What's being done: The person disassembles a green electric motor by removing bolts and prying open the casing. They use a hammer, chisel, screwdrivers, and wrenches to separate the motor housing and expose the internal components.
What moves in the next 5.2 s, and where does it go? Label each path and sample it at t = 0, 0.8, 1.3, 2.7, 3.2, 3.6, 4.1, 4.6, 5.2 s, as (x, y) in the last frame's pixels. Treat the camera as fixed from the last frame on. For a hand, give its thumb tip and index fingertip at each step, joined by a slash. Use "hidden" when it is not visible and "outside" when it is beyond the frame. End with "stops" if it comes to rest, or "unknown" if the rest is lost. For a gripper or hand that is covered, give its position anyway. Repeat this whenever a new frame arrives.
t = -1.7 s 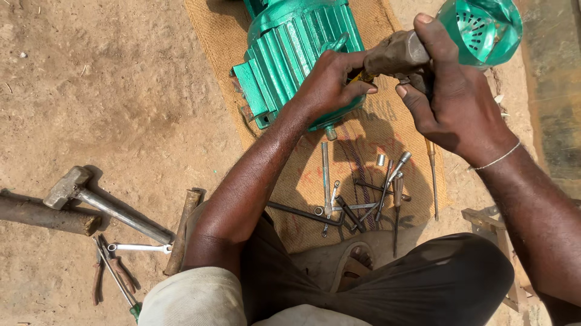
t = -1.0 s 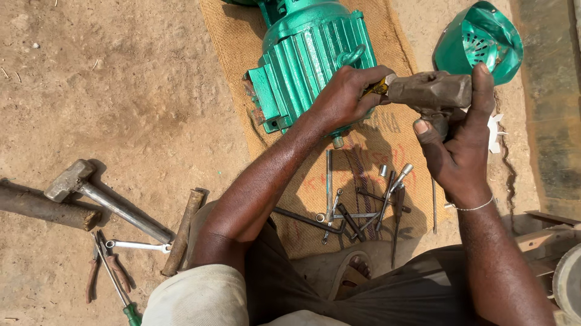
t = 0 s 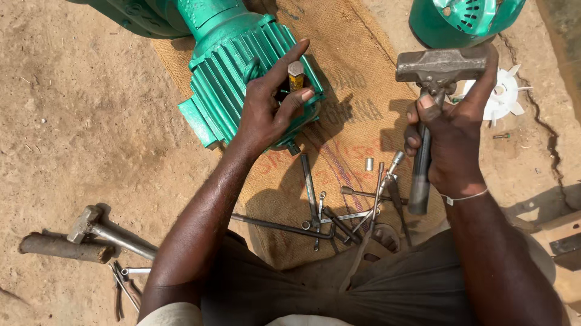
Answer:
small sledgehammer with steel pipe handle: (436, 95) (388, 47) (380, 59) (384, 40) (373, 60) (384, 72) (415, 45) (355, 30) (259, 69)
yellow chisel: (296, 83) (326, 66) (324, 75) (317, 76) (316, 77) (315, 77) (276, 113) (227, 95) (158, 164)
left hand: (310, 93)/(302, 45) (335, 80)/(337, 50) (333, 87)/(334, 63) (328, 90)/(326, 68) (326, 93)/(323, 75) (321, 92)/(317, 83) (259, 84)/(264, 113) (246, 99)/(236, 89) (148, 162)/(135, 151)
right hand: (419, 97)/(489, 51) (381, 48)/(427, 13) (370, 73)/(421, 25) (371, 60)/outside (374, 69)/outside (370, 80)/(411, 12) (398, 50)/outside (342, 34)/outside (256, 98)/(301, 25)

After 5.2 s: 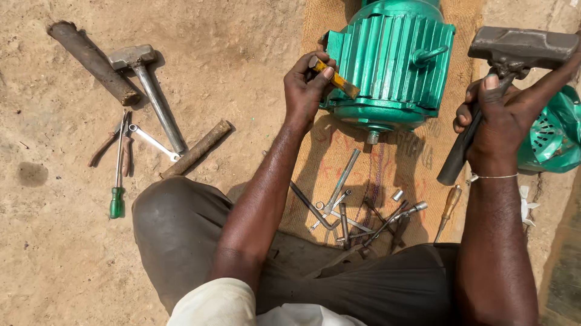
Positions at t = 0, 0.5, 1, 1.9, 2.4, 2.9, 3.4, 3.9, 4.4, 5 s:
small sledgehammer with steel pipe handle: (504, 77) (376, 45) (321, 63) (311, 61) (289, 41) (314, 78) (407, 155) (413, 180) (407, 173) (371, 154)
yellow chisel: (334, 79) (343, 80) (344, 85) (339, 81) (341, 83) (342, 84) (344, 86) (342, 87) (288, 89) (299, 100)
left hand: (331, 71)/(328, 55) (344, 78)/(352, 59) (353, 87)/(356, 70) (356, 84)/(359, 72) (356, 86)/(360, 71) (356, 84)/(358, 70) (353, 84)/(351, 78) (351, 80)/(349, 74) (280, 78)/(274, 78) (300, 89)/(291, 89)
right hand: (488, 94)/(566, 74) (379, 74)/(400, 4) (344, 83)/(313, 34) (344, 78)/(308, 32) (300, 70)/(266, 11) (336, 97)/(311, 51) (398, 167)/(425, 117) (406, 195)/(431, 150) (399, 187)/(425, 140) (366, 169)/(382, 119)

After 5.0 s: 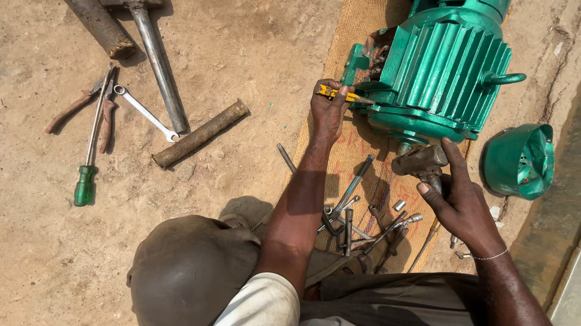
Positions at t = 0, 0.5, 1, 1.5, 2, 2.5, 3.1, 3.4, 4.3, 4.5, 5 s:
small sledgehammer with steel pipe handle: (428, 172) (295, 81) (317, 78) (307, 84) (303, 78) (314, 79) (384, 135) (400, 225) (391, 234) (397, 227) (436, 219)
yellow chisel: (345, 95) (350, 98) (343, 97) (354, 97) (352, 96) (354, 97) (349, 94) (349, 97) (405, 77) (482, 118) (441, 157)
left hand: (350, 83)/(338, 80) (352, 76)/(345, 66) (346, 77)/(342, 66) (355, 79)/(355, 72) (358, 75)/(351, 66) (360, 75)/(354, 69) (354, 78)/(357, 71) (352, 82)/(346, 66) (413, 63)/(414, 50) (490, 125)/(486, 104) (444, 165)/(449, 163)
right hand: (420, 187)/(449, 138) (320, 92)/(269, 59) (333, 86)/(287, 63) (323, 80)/(282, 77) (324, 88)/(277, 68) (335, 96)/(289, 67) (387, 156)/(380, 102) (409, 240)/(394, 200) (394, 239)/(381, 213) (394, 237)/(397, 205) (435, 219)/(433, 215)

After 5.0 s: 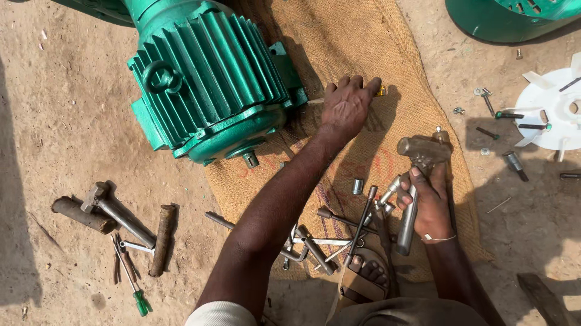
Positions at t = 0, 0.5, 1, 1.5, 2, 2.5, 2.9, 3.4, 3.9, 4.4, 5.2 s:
small sledgehammer with steel pipe handle: (420, 168) (401, 152) (387, 88) (401, 77) (385, 88) (403, 76) (401, 123) (404, 155) (401, 175) (384, 177) (384, 148)
yellow chisel: (354, 95) (335, 93) (326, 91) (324, 87) (323, 86) (322, 83) (321, 82) (261, 71) (193, 143) (166, 176) (323, 101)
left hand: (366, 100)/(376, 88) (336, 89)/(354, 75) (334, 88)/(348, 75) (332, 85)/(344, 71) (327, 89)/(339, 68) (333, 85)/(336, 71) (336, 78)/(334, 72) (277, 68)/(277, 60) (202, 127)/(197, 129) (180, 155)/(175, 159) (342, 101)/(350, 95)
right hand: (413, 172)/(417, 163) (395, 155)/(405, 137) (376, 93)/(414, 49) (385, 81)/(431, 46) (375, 95)/(415, 44) (394, 79)/(438, 47) (392, 120)/(426, 95) (394, 154)/(428, 126) (390, 175)/(419, 149) (375, 178)/(405, 146) (376, 148)/(400, 123)

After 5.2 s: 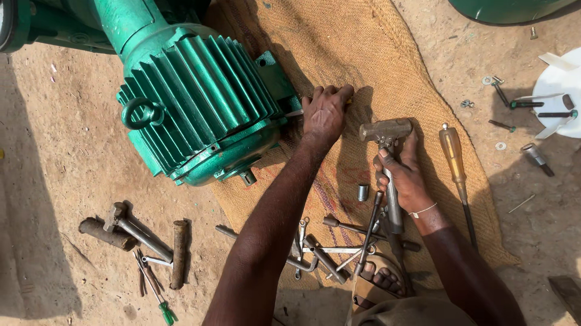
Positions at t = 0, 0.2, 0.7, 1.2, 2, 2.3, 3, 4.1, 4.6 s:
small sledgehammer with steel pipe handle: (388, 150) (384, 134) (378, 99) (390, 87) (393, 148) (377, 171) (87, 188) (99, 216) (136, 199)
yellow chisel: (320, 106) (318, 106) (314, 102) (311, 102) (355, 157) (108, 199) (166, 174) (167, 180) (165, 188)
left hand: (339, 105)/(347, 97) (338, 103)/(342, 96) (325, 105)/(330, 95) (321, 104)/(324, 93) (366, 164)/(368, 139) (81, 211)/(78, 203) (155, 172)/(154, 169) (152, 173)/(154, 165) (149, 180)/(149, 171)
right hand: (378, 152)/(404, 122) (379, 132)/(405, 104) (363, 101)/(400, 58) (371, 86)/(416, 56) (379, 144)/(400, 115) (366, 181)/(393, 130) (117, 191)/(41, 176) (110, 216)/(88, 214) (127, 194)/(130, 193)

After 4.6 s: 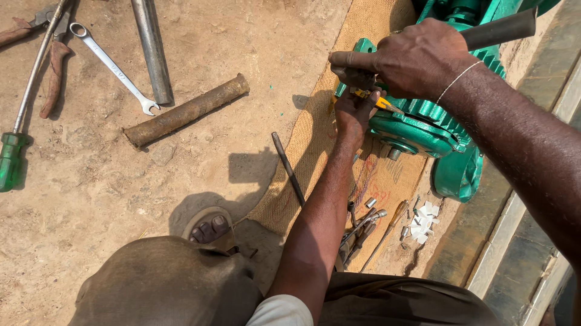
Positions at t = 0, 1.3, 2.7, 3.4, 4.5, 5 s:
small sledgehammer with steel pipe handle: (365, 77) (358, 66) (312, 64) (386, 79) (382, 221) (385, 188)
yellow chisel: (376, 101) (345, 93) (352, 94) (361, 96) (430, 195) (382, 147)
left hand: (384, 84)/(377, 69) (349, 72)/(337, 60) (357, 77)/(353, 69) (369, 81)/(364, 71) (432, 206)/(451, 200) (382, 158)/(388, 157)
right hand: (383, 74)/(345, 49) (371, 82)/(344, 41) (322, 74)/(287, 45) (398, 104)/(385, 53) (383, 224)/(386, 211) (390, 188)/(388, 180)

